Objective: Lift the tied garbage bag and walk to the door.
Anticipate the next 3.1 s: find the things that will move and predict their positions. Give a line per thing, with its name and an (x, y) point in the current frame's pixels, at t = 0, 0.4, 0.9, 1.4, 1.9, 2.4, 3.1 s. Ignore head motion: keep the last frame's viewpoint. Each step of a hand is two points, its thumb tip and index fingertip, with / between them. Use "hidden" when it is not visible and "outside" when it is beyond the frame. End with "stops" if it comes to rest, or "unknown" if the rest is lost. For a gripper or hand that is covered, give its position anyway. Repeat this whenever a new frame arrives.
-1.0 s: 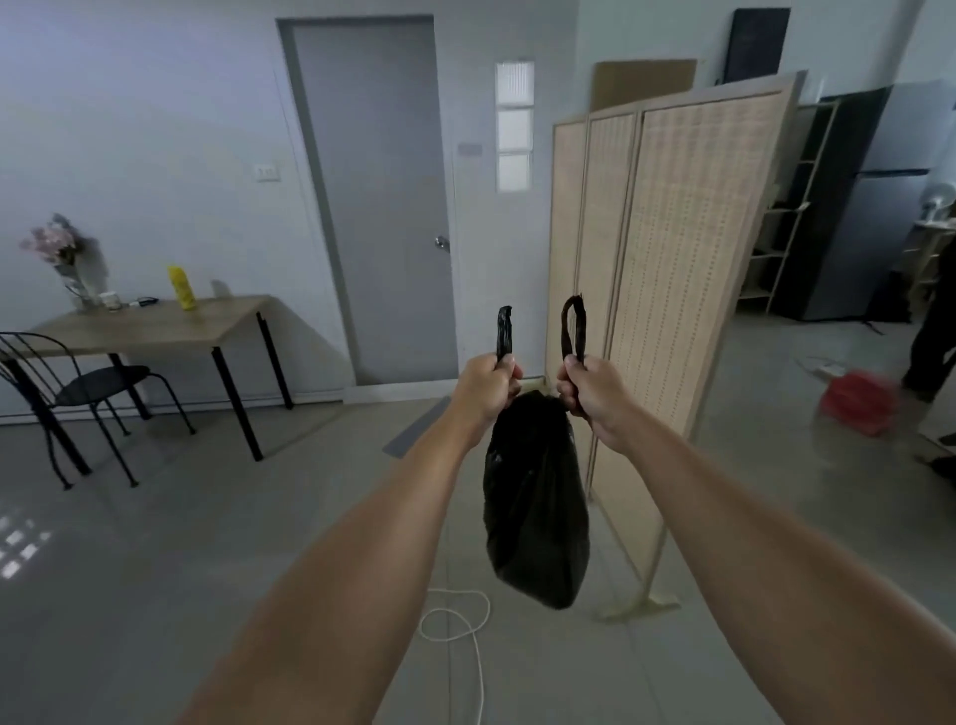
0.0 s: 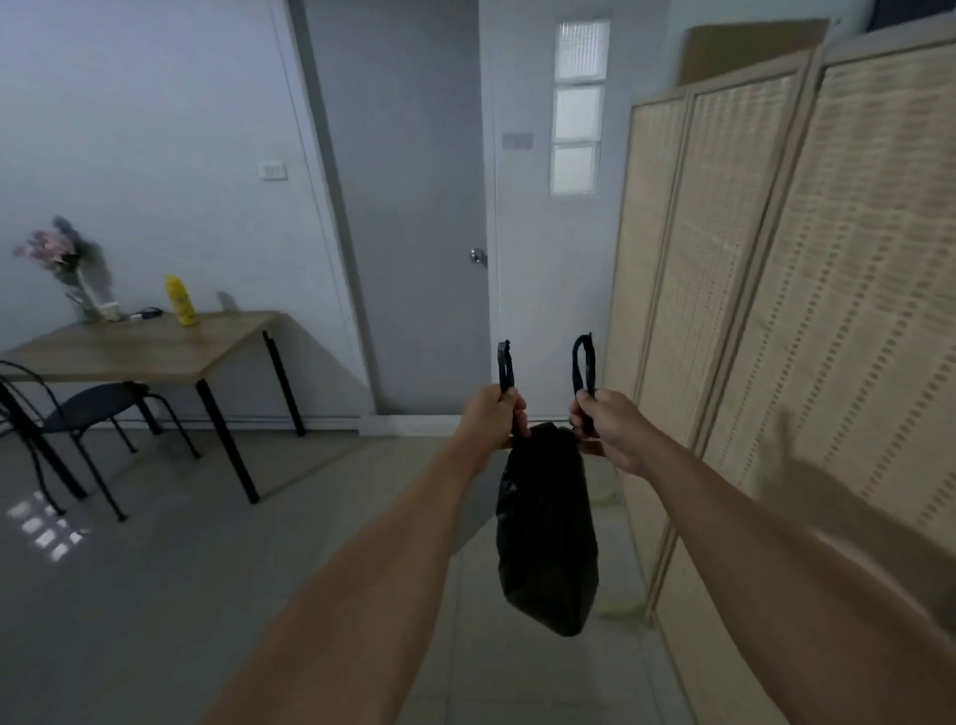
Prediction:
tied black garbage bag: (547, 526) (546, 422) (516, 346) (515, 334) (519, 332) (534, 362) (546, 412)
left hand: (507, 394)/(521, 410) (506, 348)/(516, 359) (494, 293)/(500, 300) (500, 299)/(504, 304) (509, 314)/(513, 317) (524, 357)/(527, 358) (537, 409)/(540, 410)
right hand: (580, 394)/(572, 413) (561, 346)/(556, 357) (535, 292)/(529, 301) (530, 296)/(526, 302) (534, 309)/(530, 314) (548, 351)/(544, 355) (556, 403)/(552, 406)

